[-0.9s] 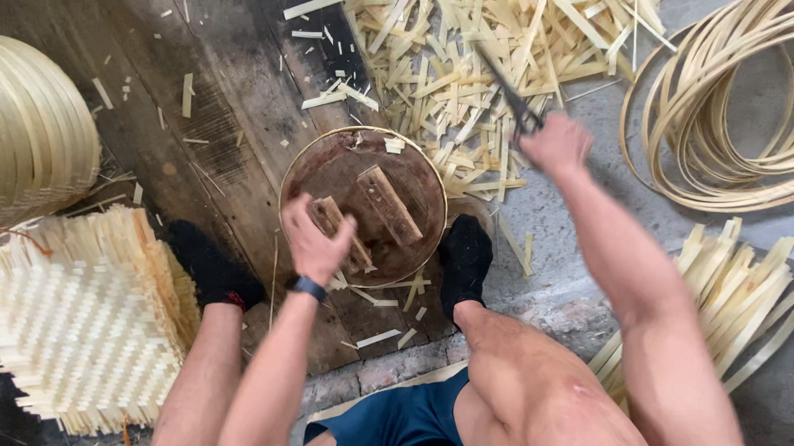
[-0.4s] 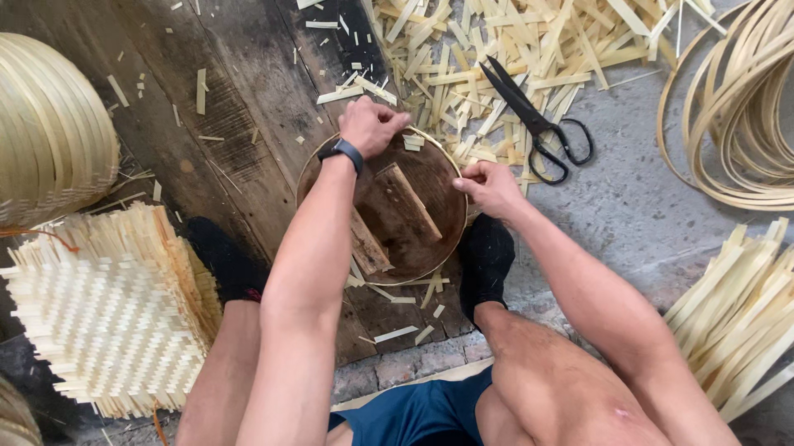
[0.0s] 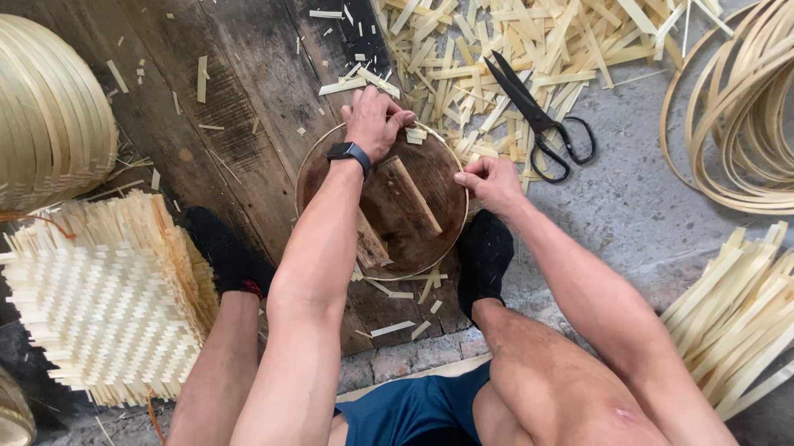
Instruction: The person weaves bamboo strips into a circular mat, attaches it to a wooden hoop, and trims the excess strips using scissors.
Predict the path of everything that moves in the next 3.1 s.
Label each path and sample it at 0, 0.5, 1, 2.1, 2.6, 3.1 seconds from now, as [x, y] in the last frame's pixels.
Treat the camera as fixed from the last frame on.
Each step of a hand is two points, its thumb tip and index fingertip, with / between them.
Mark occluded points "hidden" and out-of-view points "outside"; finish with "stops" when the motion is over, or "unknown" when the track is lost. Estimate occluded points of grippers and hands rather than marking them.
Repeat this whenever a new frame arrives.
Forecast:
round wooden mold with bamboo hoop: [382, 202] [385, 199] [393, 190] [372, 171] [376, 173] [312, 177]
left hand: [411, 117]/[398, 121] [308, 171]/[307, 171] [318, 197]/[317, 200] [377, 255]/[373, 255] [320, 228]/[327, 224] [275, 249]/[266, 211]
right hand: [457, 177]/[464, 178] [457, 204]/[464, 192] [459, 207]/[466, 187] [458, 203]/[462, 201] [352, 230]/[361, 182] [319, 193]/[328, 160]

